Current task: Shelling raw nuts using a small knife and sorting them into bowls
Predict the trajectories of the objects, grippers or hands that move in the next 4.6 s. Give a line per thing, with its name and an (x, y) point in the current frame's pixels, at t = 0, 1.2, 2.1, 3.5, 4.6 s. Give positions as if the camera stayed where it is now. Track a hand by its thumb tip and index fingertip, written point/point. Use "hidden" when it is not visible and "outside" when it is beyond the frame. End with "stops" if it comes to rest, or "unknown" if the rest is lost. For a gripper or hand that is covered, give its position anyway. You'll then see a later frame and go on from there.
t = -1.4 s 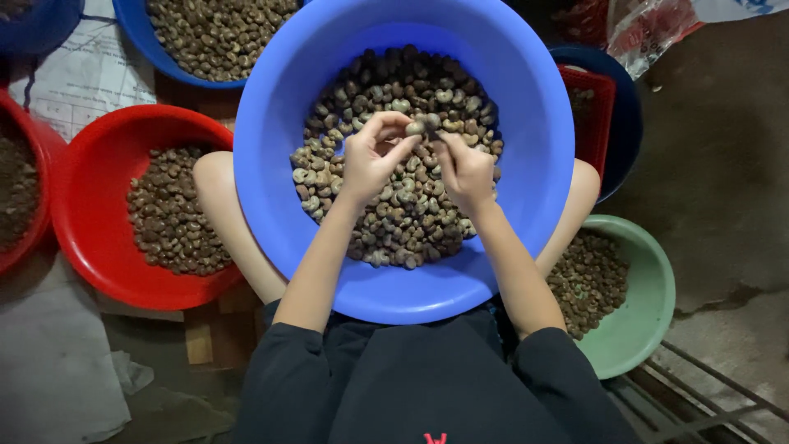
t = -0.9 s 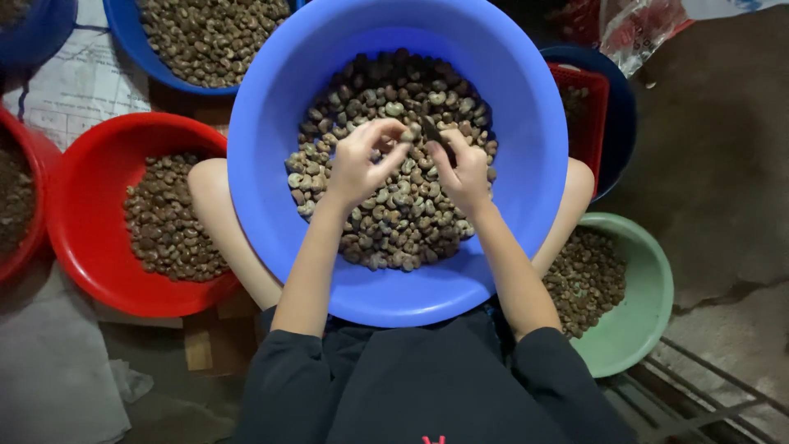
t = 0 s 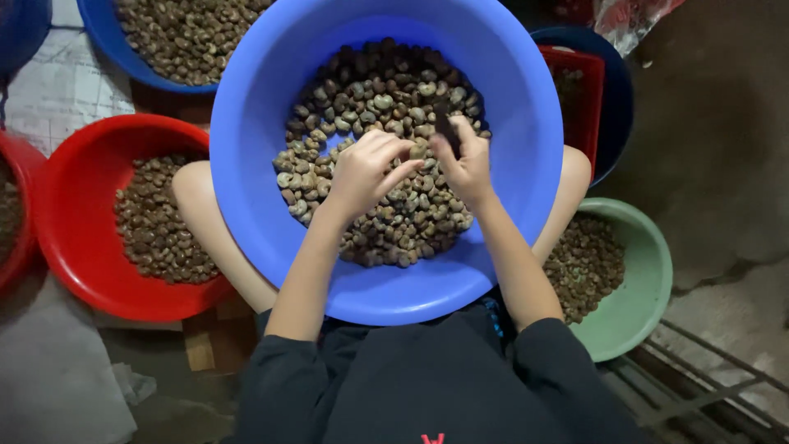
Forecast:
small dark knife: (446, 128) (459, 100) (457, 114) (428, 132) (572, 121)
raw cashew nut: (418, 149) (427, 108) (436, 125) (398, 132) hidden
left hand: (419, 161)/(413, 150) (426, 120)/(422, 105) (432, 147)/(430, 119) (399, 141)/(395, 133) (407, 154)/(411, 156)
right hand: (432, 134)/(433, 136) (458, 118)/(456, 107) (436, 132)/(433, 126) (427, 138)/(438, 145) (552, 118)/(578, 99)

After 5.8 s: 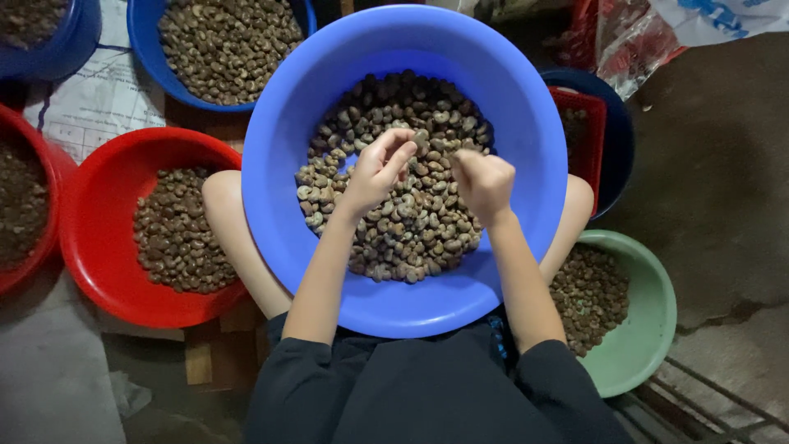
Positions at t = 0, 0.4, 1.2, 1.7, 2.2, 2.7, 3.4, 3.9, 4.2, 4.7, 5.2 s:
small dark knife: (457, 163) (454, 149) (460, 144) (442, 146) (442, 149) (449, 143) (452, 150) (610, 141) (571, 142) (572, 136) (549, 134)
raw cashew nut: (419, 137) (421, 137) (435, 160) (414, 139) (418, 147) (431, 158) (419, 155) hidden hidden hidden hidden
left hand: (411, 146)/(419, 140) (408, 145)/(420, 139) (435, 171)/(431, 160) (416, 151)/(415, 133) (414, 157)/(416, 139) (432, 168)/(432, 157) (416, 164)/(414, 153) (416, 185)/(408, 179) (492, 208)/(501, 180) (388, 175)/(380, 156) (427, 142)/(429, 133)
right hand: (454, 161)/(453, 159) (453, 150)/(454, 153) (440, 161)/(445, 161) (451, 157)/(454, 153) (452, 156)/(455, 155) (441, 156)/(431, 161) (444, 151)/(439, 153) (587, 113)/(634, 112) (539, 126)/(590, 119) (557, 130)/(569, 126) (541, 128)/(546, 128)

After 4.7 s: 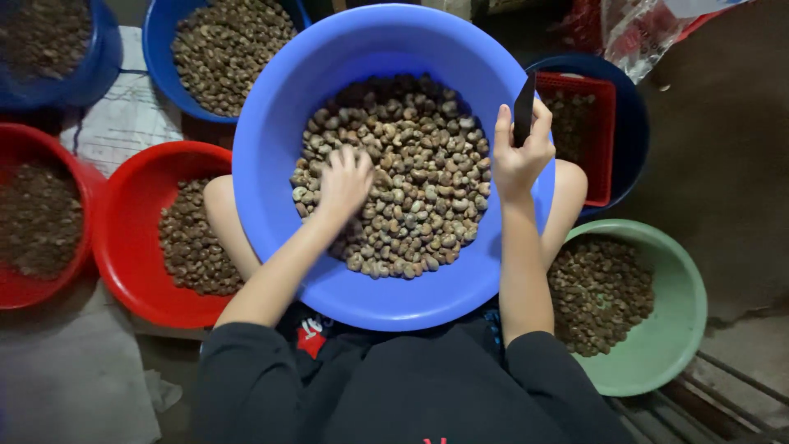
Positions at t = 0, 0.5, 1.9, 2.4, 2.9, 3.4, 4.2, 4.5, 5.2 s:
small dark knife: (524, 111) (502, 112) (429, 151) (413, 132) (427, 142) (420, 130) (410, 133) (419, 123) (428, 119)
raw cashew nut: hidden hidden (389, 130) (385, 127) (388, 138) (398, 147) (395, 150) (394, 140) (411, 142)
left hand: (371, 169)/(360, 150) (407, 134)/(408, 124) (387, 139)/(395, 141) (379, 135)/(393, 142) (384, 146)/(388, 144) (397, 155)/(396, 139) (398, 164)/(394, 146) (393, 149)/(399, 140) (406, 154)/(410, 147)
right hand: (509, 106)/(520, 101) (493, 106)/(498, 105) (421, 150)/(423, 156) (421, 141)/(430, 150) (424, 143)/(434, 151) (406, 143)/(410, 156) (403, 151)/(400, 140) (420, 139)/(409, 143) (416, 133)/(418, 132)

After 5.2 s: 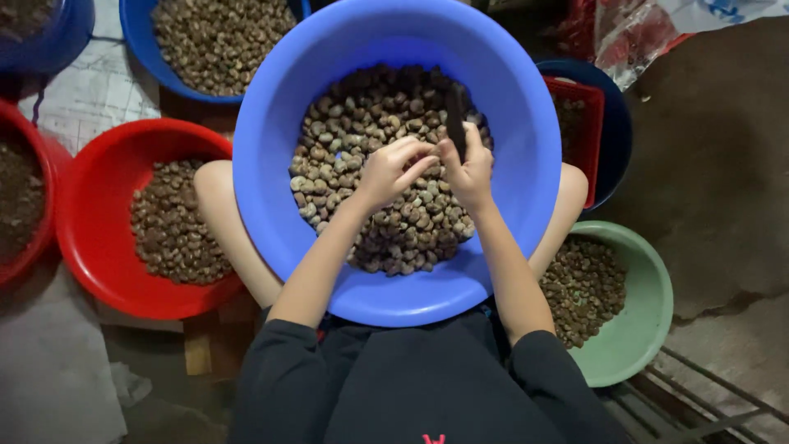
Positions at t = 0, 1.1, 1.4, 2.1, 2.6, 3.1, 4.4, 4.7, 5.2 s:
small dark knife: (456, 126) (440, 109) (439, 109) (442, 128) (437, 119) (441, 139) (440, 147) (433, 124) (413, 143)
raw cashew nut: (438, 148) (419, 137) (417, 126) (381, 115) (396, 126) (390, 122) (396, 133) (409, 145) (393, 130)
left hand: (432, 160)/(435, 153) (420, 150)/(419, 138) (430, 151)/(423, 120) (379, 127)/(391, 114) (394, 141)/(399, 120) (386, 136)/(398, 128) (393, 149)/(388, 131) (408, 158)/(407, 140) (394, 145)/(394, 138)
right hand: (444, 139)/(444, 138) (426, 126)/(429, 124) (421, 130)/(426, 123) (436, 131)/(440, 138) (445, 127)/(449, 129) (441, 140)/(442, 146) (430, 145)/(439, 147) (420, 139)/(418, 134) (412, 146)/(425, 150)

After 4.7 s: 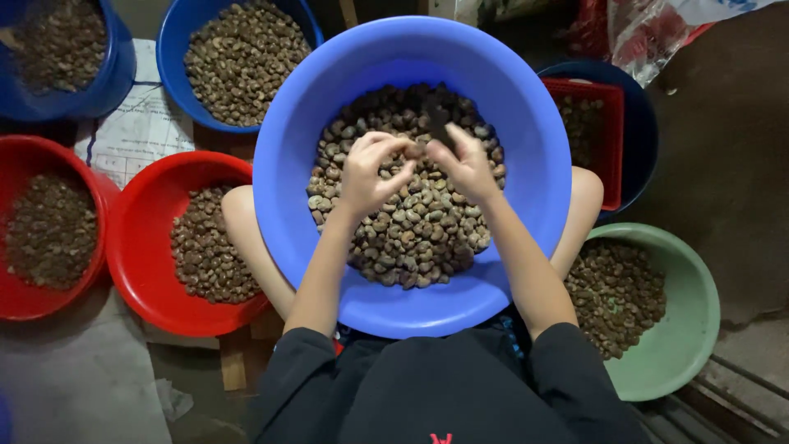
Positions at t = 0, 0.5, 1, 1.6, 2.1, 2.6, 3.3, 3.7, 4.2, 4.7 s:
small dark knife: (439, 127) (420, 147) (428, 122) (534, 97) (427, 127) (434, 126) (441, 130) (436, 124) (420, 145) (427, 151)
raw cashew nut: (415, 149) (398, 135) (421, 144) hidden hidden hidden hidden hidden hidden hidden
raw cashew nut: hidden hidden hidden hidden (410, 141) (399, 132) (400, 141) (420, 152) (399, 136) (393, 138)
left hand: (415, 161)/(413, 144) (400, 149)/(401, 143) (419, 158)/(418, 143) (424, 185)/(420, 181) (409, 150)/(405, 130) (400, 143)/(398, 129) (399, 153)/(397, 137) (416, 166)/(410, 158) (392, 145)/(403, 142) (392, 150)/(395, 144)
right hand: (427, 143)/(424, 138) (420, 150)/(433, 154) (407, 155)/(421, 138) (505, 92)/(517, 88) (414, 141)/(417, 146) (429, 135)/(431, 148) (441, 138)/(453, 147) (421, 147)/(420, 146) (423, 153)/(429, 158) (423, 152)/(440, 160)

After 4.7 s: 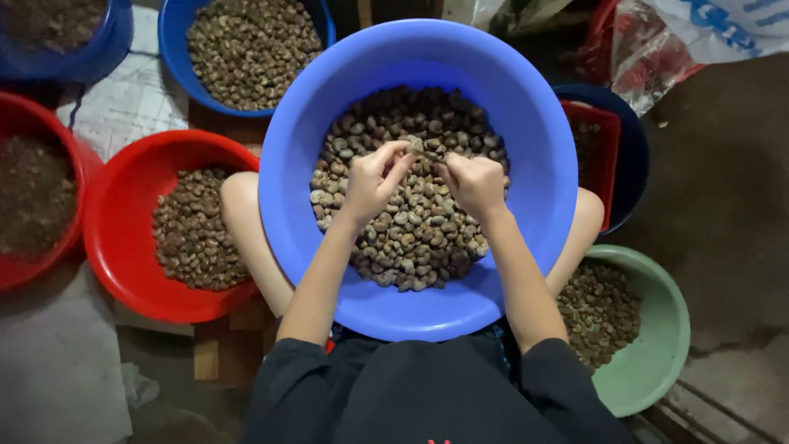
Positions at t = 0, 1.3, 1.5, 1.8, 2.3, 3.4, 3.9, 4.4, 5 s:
small dark knife: (441, 162) (459, 141) (468, 144) (647, 139) (600, 128) (557, 121) (471, 147) (468, 147) (459, 169)
raw cashew nut: (413, 146) (428, 165) (446, 169) hidden hidden hidden hidden hidden hidden
raw cashew nut: hidden hidden hidden hidden hidden (473, 195) (451, 166) (437, 152) (428, 154)
left hand: (411, 158)/(414, 151) (431, 179)/(430, 169) (443, 183)/(441, 166) (453, 287)/(470, 275) (441, 157)/(449, 151) (472, 201)/(472, 201) (450, 175)/(450, 162) (435, 164)/(439, 158) (427, 168)/(426, 158)
right hand: (438, 162)/(453, 171) (456, 151)/(451, 158) (445, 159)/(448, 153) (626, 114)/(670, 120) (575, 125)/(589, 125) (543, 129)/(549, 128) (457, 163)/(456, 159) (471, 160)/(456, 162) (459, 167)/(465, 171)

